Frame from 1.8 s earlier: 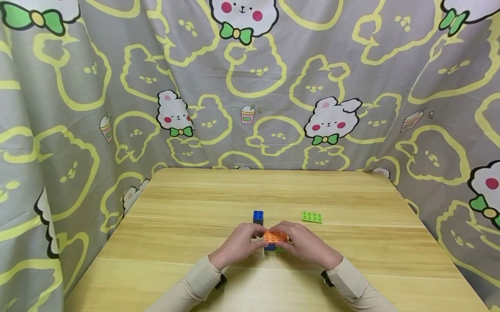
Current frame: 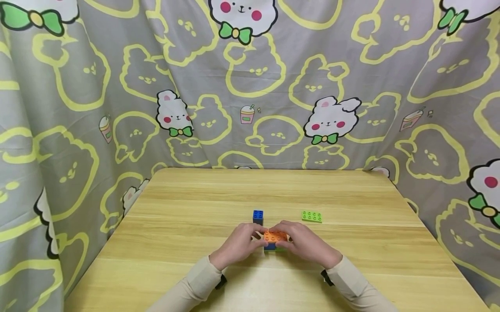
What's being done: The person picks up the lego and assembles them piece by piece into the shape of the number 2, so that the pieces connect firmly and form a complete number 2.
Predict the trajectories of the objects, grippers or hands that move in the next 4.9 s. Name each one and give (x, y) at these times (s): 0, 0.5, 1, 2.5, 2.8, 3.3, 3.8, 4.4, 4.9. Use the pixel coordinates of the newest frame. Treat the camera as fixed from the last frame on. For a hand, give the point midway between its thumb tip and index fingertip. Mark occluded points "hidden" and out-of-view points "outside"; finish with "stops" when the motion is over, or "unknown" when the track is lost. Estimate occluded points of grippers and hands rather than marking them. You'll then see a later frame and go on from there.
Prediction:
blue square lego brick: (258, 216) (258, 216) (258, 216) (258, 216) (258, 215) (259, 215) (264, 212) (275, 208) (279, 213)
right hand: (272, 241) (272, 240) (271, 239) (258, 214) (257, 217) (257, 217) (262, 211) (274, 206) (279, 211)

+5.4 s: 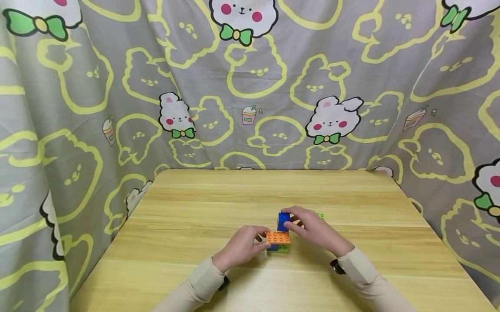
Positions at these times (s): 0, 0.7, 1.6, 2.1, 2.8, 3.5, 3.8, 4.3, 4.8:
blue square lego brick: (284, 222) (284, 230) stops
right hand: (283, 219) (281, 230) (281, 235) stops

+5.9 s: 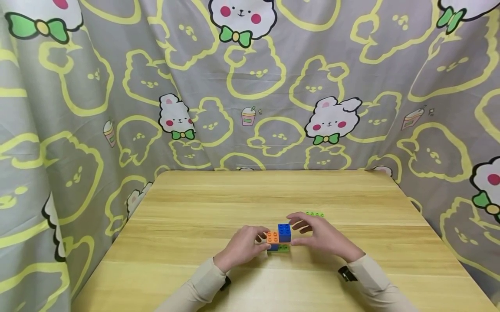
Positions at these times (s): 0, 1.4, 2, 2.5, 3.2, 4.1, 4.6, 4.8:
green flat lego plate: (315, 214) (315, 214) (314, 216) (314, 216) (310, 211) (296, 210) (288, 216) (285, 219)
left hand: (271, 242) (271, 242) (271, 242) (272, 242) (271, 242) (271, 241) (271, 223) (272, 221)
right hand: (289, 231) (317, 213) (317, 218) (317, 219) (314, 213) (299, 215) (292, 220) (288, 223)

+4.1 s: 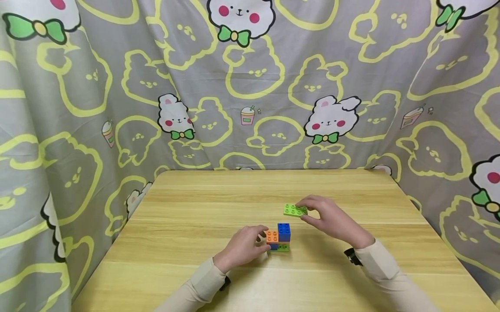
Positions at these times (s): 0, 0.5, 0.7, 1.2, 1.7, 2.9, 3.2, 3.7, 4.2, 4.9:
green flat lego plate: (295, 210) (287, 215) (284, 219) (279, 224) (279, 227) stops
left hand: (270, 241) (270, 223) (271, 221) (272, 226) (272, 229) (272, 234) (270, 238) stops
right hand: (299, 214) (291, 220) (288, 222) (284, 227) (283, 232) stops

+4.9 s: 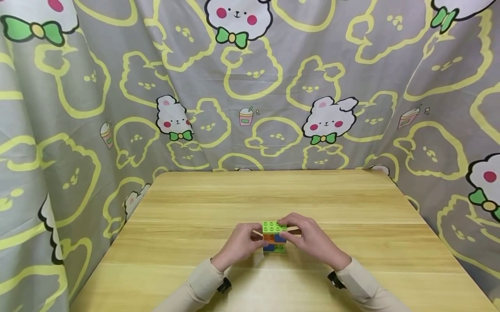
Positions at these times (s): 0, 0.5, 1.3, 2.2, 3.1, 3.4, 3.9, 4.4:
blue square lego brick: (280, 238) (281, 239) (281, 238) (280, 238) (282, 239) (281, 236) (281, 232) (281, 227)
green flat lego plate: (274, 227) (274, 228) (274, 228) (276, 228) (277, 227) (276, 225) (276, 220) (276, 217)
left hand: (270, 242) (270, 243) (269, 243) (266, 239) (266, 235) (266, 231) (266, 228) (265, 227)
right hand: (278, 232) (278, 227) (278, 225) (282, 231) (288, 234) (287, 232) (287, 228) (286, 225)

